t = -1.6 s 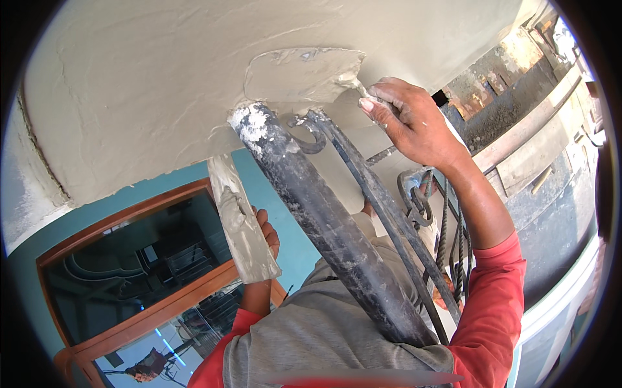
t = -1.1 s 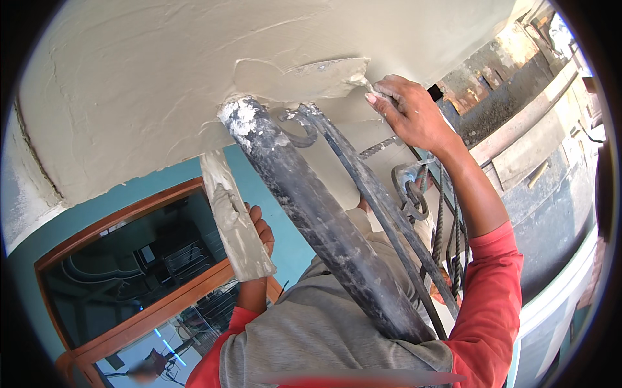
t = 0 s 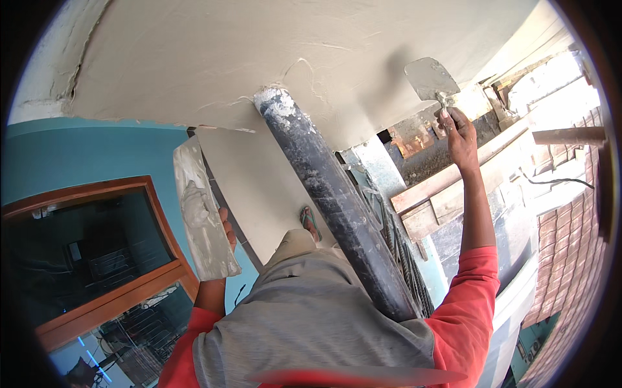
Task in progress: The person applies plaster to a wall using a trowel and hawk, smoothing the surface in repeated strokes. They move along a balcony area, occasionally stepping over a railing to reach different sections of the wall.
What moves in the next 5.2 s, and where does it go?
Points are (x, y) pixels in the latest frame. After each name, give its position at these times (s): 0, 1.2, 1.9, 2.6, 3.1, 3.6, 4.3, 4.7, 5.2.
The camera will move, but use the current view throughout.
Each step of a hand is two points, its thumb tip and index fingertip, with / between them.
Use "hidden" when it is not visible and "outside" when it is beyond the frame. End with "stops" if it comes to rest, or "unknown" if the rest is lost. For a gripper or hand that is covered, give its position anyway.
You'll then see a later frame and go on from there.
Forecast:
metal trowel with wooden handle: (436, 87) (212, 215) (450, 101) (381, 100) (367, 90) (371, 62) outside (309, 45) (283, 68)
rectangular plastering hawk: (202, 211) (178, 222) (178, 222) (181, 239) (185, 237) (189, 233) (200, 232) (205, 231) (208, 232)
left hand: (199, 214)/(213, 211) (177, 223)/(184, 228) (179, 227)/(182, 226) (178, 245)/(185, 235) (184, 245)/(192, 233) (187, 241)/(193, 230) (195, 243)/(203, 226) (199, 243)/(204, 226) (200, 247)/(204, 231)
right hand: (442, 111)/(437, 115) (226, 225)/(246, 228) (471, 135)/(481, 127) (396, 104)/(401, 100) (391, 98)/(397, 93) (405, 69)/(413, 62) (403, 37)/(417, 35) (356, 58)/(372, 46) (335, 77)/(347, 63)

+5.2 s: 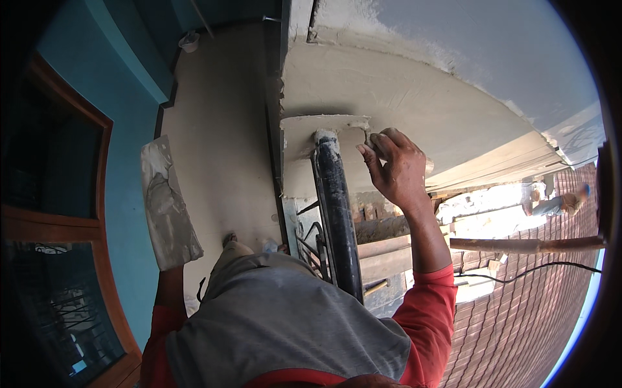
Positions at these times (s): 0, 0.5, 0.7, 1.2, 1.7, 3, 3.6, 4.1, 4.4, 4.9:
metal trowel with wooden handle: (342, 123) (387, 87) (374, 97) (397, 102) (374, 117) (374, 162) (362, 163) (405, 149) (342, 185) (318, 187)
rectangular plastering hawk: (167, 205) (167, 207) (167, 206) (160, 201) (161, 192) (163, 196) (164, 200) (164, 203) (159, 207) (156, 210)
left hand: (152, 215)/(166, 201) (151, 215)/(164, 201) (151, 214)/(165, 201) (147, 205)/(163, 192) (149, 198)/(166, 187) (154, 202)/(173, 196) (157, 209)/(176, 199) (157, 209)/(174, 201) (154, 212)/(168, 203) (149, 212)/(162, 210)
right hand: (368, 146)/(375, 142) (388, 128)/(390, 130) (373, 135)/(374, 141) (391, 132)/(382, 139) (382, 147)/(377, 153) (378, 177)/(378, 179) (375, 172)/(379, 171) (398, 165)/(403, 164) (352, 190)/(356, 188) (329, 192)/(330, 191)

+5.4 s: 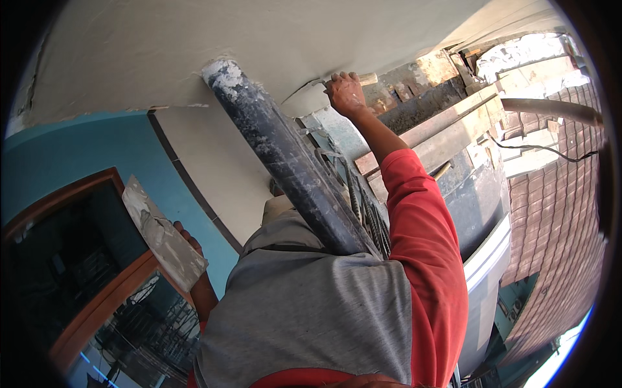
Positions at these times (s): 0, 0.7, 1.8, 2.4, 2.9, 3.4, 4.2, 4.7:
metal trowel with wooden handle: (313, 96) (315, 80) (538, 39) (468, 364) (323, 232) (296, 258) (285, 278) (276, 280)
rectangular plastering hawk: (163, 235) (163, 233) (174, 204) (160, 191) (151, 193) (163, 188) (187, 169) (192, 164)
left hand: (162, 238)/(167, 228) (161, 242)/(167, 229) (164, 220)/(177, 200) (150, 188)/(160, 182) (150, 196)/(157, 200) (161, 192)/(168, 189) (183, 168)/(192, 170) (186, 163)/(195, 166)
right hand: (327, 92)/(331, 89) (335, 69)/(343, 65) (538, 80)/(514, 73) (385, 359)/(405, 331) (312, 250)/(322, 251) (281, 271)/(289, 271) (271, 276)/(271, 278) (260, 277)/(265, 280)

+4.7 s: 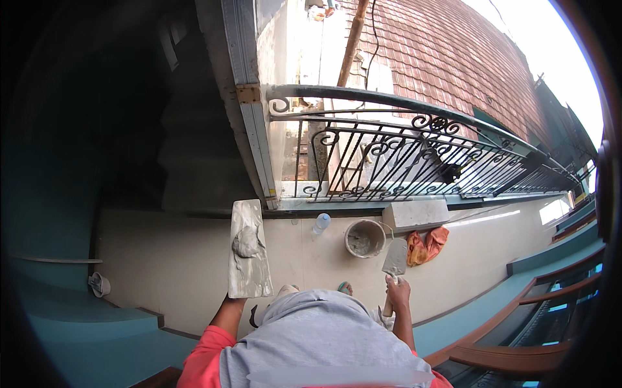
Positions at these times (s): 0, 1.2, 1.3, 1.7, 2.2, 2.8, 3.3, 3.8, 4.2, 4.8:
metal trowel with wooden handle: (395, 262) (429, 267) (430, 267) (436, 274) (441, 267) (435, 230) (435, 201) (420, 212) (403, 216) (390, 245)
rectangular plastering hawk: (249, 249) (310, 239) (312, 239) (331, 231) (352, 219) (342, 215) (342, 222) (371, 235) (373, 241) (369, 240)
left hand: (244, 252)/(252, 250) (308, 237)/(315, 236) (311, 237)/(317, 236) (331, 230)/(338, 229) (354, 216)/(359, 216) (348, 214)/(353, 213) (348, 225)/(352, 223) (369, 232)/(372, 232) (370, 238)/(372, 238) (365, 237)/(371, 240)
right hand: (386, 276)/(392, 281) (422, 276)/(421, 283) (423, 277)/(422, 284) (428, 282)/(427, 289) (433, 274)/(431, 280) (430, 241)/(430, 247) (435, 220)/(433, 226) (432, 226)/(430, 235) (416, 225)/(416, 234) (406, 248)/(407, 255)

